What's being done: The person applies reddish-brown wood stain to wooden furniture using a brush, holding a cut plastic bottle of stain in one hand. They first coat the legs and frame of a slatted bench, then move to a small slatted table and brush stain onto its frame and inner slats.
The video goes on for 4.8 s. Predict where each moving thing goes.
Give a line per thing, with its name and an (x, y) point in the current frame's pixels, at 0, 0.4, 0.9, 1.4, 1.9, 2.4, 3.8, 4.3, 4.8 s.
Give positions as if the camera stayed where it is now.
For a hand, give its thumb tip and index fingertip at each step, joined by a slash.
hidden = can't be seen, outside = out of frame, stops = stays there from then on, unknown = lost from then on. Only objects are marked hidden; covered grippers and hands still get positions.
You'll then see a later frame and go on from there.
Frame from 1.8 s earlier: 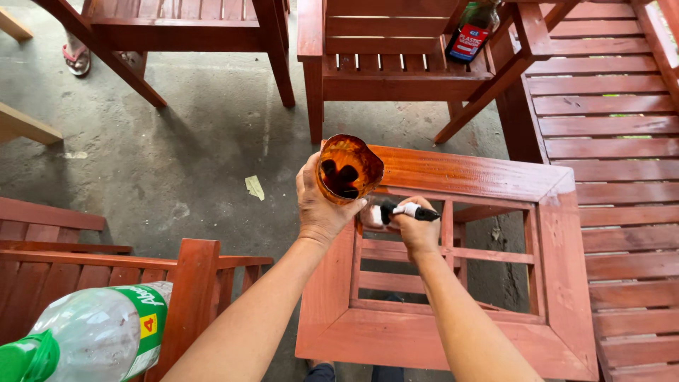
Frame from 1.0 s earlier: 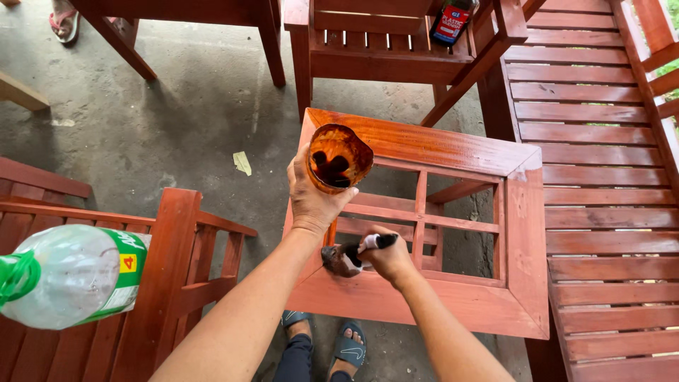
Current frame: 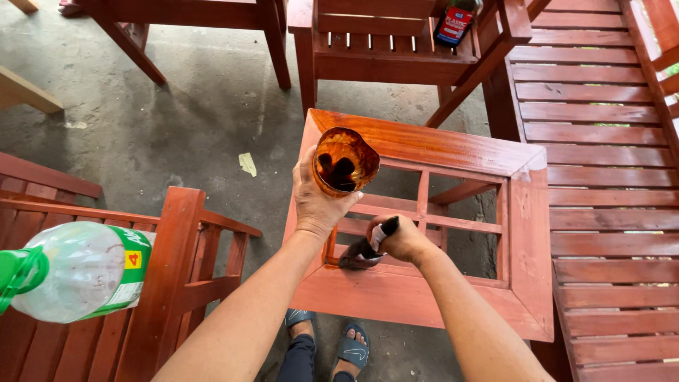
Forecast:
cut plastic bottle of stain: (345, 161) (380, 173) (402, 182) (403, 181) (367, 169) (332, 163) (335, 132) (334, 131) (361, 132)
black paintbrush with white wrap: (369, 245) (417, 255) (489, 265) (492, 270) (418, 261) (348, 239) (413, 189) (350, 189) (423, 190)
left hand: (362, 195)/(315, 148) (393, 204)/(352, 156) (419, 213)/(382, 163) (416, 212)/(380, 162) (384, 202)/(340, 155) (353, 194)/(304, 150) (351, 165)/(313, 113) (349, 162)/(310, 112) (377, 163)/(336, 115)
right hand: (377, 244)/(370, 241) (427, 256)/(421, 250) (500, 270)/(491, 264) (493, 268)/(486, 262) (416, 262)/(411, 255) (350, 243)/(349, 233) (415, 197)/(407, 193) (347, 192)/(342, 188) (427, 207)/(422, 198)

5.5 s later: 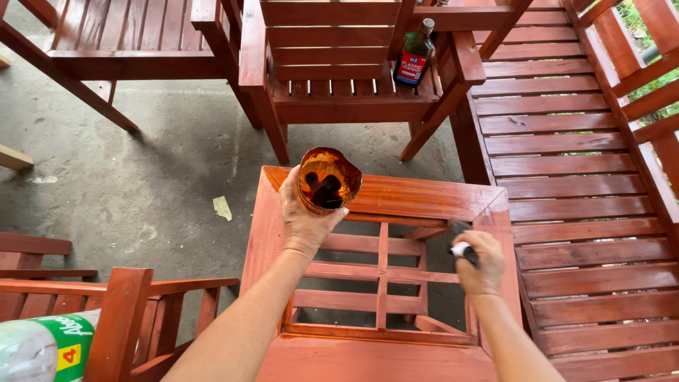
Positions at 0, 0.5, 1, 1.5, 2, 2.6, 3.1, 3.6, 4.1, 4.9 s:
cut plastic bottle of stain: (328, 180) (286, 184) (274, 188) (316, 188) (359, 191) (360, 190) (368, 198) (386, 214) (391, 215) (361, 194)
black paintbrush with white wrap: (462, 244) (336, 234) (319, 235) (413, 246) (458, 249) (450, 239) (469, 252) (480, 303) (488, 323) (484, 217)
left hand: (346, 210)/(300, 167) (308, 213)/(258, 170) (299, 215)/(248, 173) (336, 217)/(289, 174) (377, 221)/(334, 176) (381, 219)/(337, 176) (388, 225)/(342, 184) (402, 248)/(361, 198) (406, 249)/(364, 197) (380, 222)/(333, 181)
right hand: (463, 248)/(458, 243) (330, 241)/(326, 241) (318, 244)/(314, 244) (424, 268)/(412, 258) (461, 262)/(453, 253) (450, 242)/(447, 236) (470, 253)/(470, 250) (478, 303)/(485, 299) (489, 320)/(488, 310) (480, 217)/(485, 212)

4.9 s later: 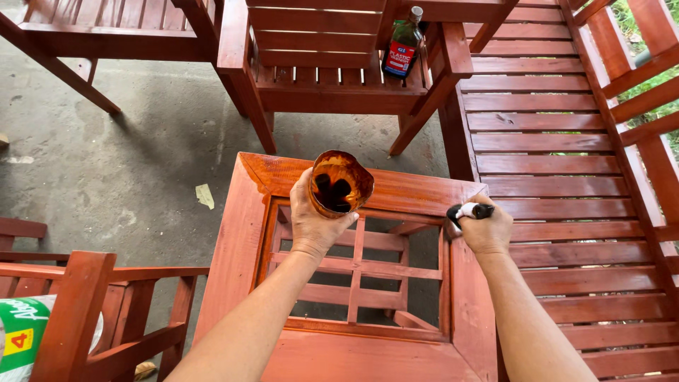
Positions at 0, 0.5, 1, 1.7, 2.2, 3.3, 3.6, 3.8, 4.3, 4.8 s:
cut plastic bottle of stain: (339, 184) (340, 180) (341, 186) (326, 187) (276, 181) (254, 195) (252, 195) (254, 197) (250, 196) (261, 195)
black paintbrush with white wrap: (466, 213) (401, 236) (426, 240) (429, 231) (339, 222) (311, 234) (316, 232) (300, 235) (327, 231) (320, 235)
left hand: (359, 213)/(311, 169) (359, 211)/(314, 166) (362, 216)/(313, 171) (346, 216)/(298, 172) (300, 211)/(245, 169) (278, 224)/(229, 180) (277, 224)/(228, 180) (277, 226)/(229, 180) (273, 226)/(225, 180) (284, 226)/(233, 181)
right hand: (462, 213)/(467, 208) (403, 248)/(400, 242) (430, 254)/(420, 245) (432, 235)/(425, 231) (344, 232)/(333, 226) (308, 236)/(310, 232) (315, 233)/(314, 230) (301, 237)/(299, 234) (328, 240)/(324, 229) (325, 242)/(322, 232)

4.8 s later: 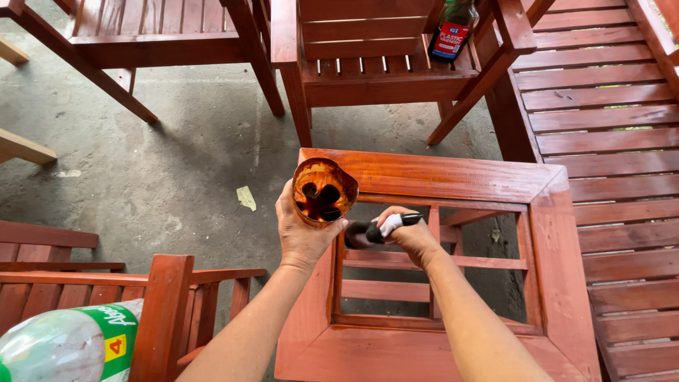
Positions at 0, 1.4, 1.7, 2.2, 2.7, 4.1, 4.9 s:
black paintbrush with white wrap: (380, 229) (368, 214) (401, 214) (364, 223) (408, 221) (402, 242) (397, 245)
right hand: (385, 236)/(382, 226) (367, 215)/(369, 205) (401, 220)/(399, 208) (364, 231)/(361, 221) (408, 227)/(410, 218) (403, 240)/(400, 244) (398, 240)/(395, 246)

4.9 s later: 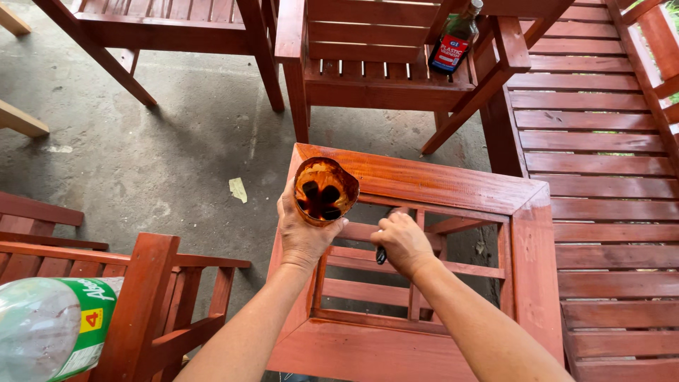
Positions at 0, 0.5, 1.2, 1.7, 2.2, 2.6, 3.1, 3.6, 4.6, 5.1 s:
cut plastic bottle of stain: (325, 191) (325, 190) (326, 189) (321, 193) (313, 195) (311, 190) (319, 192) stops
black paintbrush with white wrap: (383, 246) (378, 239) (383, 239) (369, 238) (341, 235) (378, 226) (402, 230) (399, 225) (370, 229) (368, 233)
left hand: (349, 221)/(302, 177) (347, 221)/(299, 177) (348, 218)/(297, 178) (346, 221)/(298, 179) (337, 222)/(286, 181) (338, 218)/(289, 176) (342, 222)/(295, 179) stops
right hand: (384, 242)/(381, 247) (382, 238)/(376, 241) (386, 234)/(381, 235) (369, 251)/(366, 250) (347, 233)/(340, 232) (379, 226)/(376, 219) (402, 237)/(416, 225) (397, 229)/(406, 219) (368, 231)/(367, 228) (367, 244)/(362, 235)

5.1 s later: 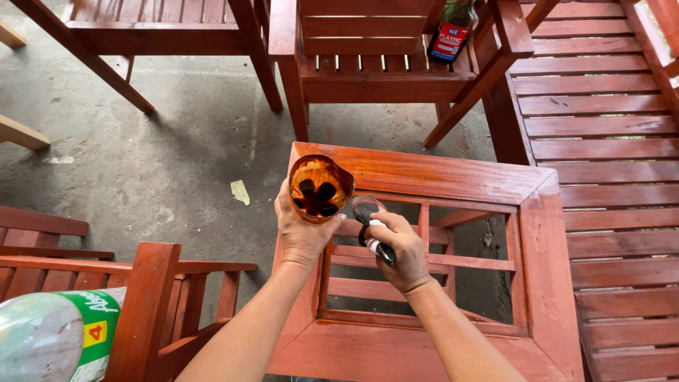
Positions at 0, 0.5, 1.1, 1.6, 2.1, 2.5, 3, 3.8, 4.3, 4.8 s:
cut plastic bottle of stain: (319, 188) (314, 185) (309, 182) (318, 181) (290, 187) (291, 187) (306, 184) (335, 206) (351, 219) (361, 208)
black paintbrush with white wrap: (372, 230) (367, 247) (392, 224) (472, 227) (347, 214) (369, 197) (367, 229) (402, 251) (370, 240) (389, 230)
left hand: (346, 217)/(296, 175) (340, 214)/(288, 172) (336, 210)/(283, 171) (344, 210)/(295, 168) (318, 212)/(259, 175) (320, 212)/(262, 175) (332, 214)/(275, 174) (352, 232)/(306, 186) (357, 239)/(332, 190) (369, 249)/(348, 193)
right hand: (372, 241)/(366, 233) (364, 241)/(358, 239) (401, 240)/(389, 227) (478, 237)/(470, 225) (345, 223)/(339, 218) (362, 200)/(369, 192) (359, 233)/(364, 226) (404, 258)/(401, 247) (370, 243)/(358, 234) (388, 242)/(385, 235)

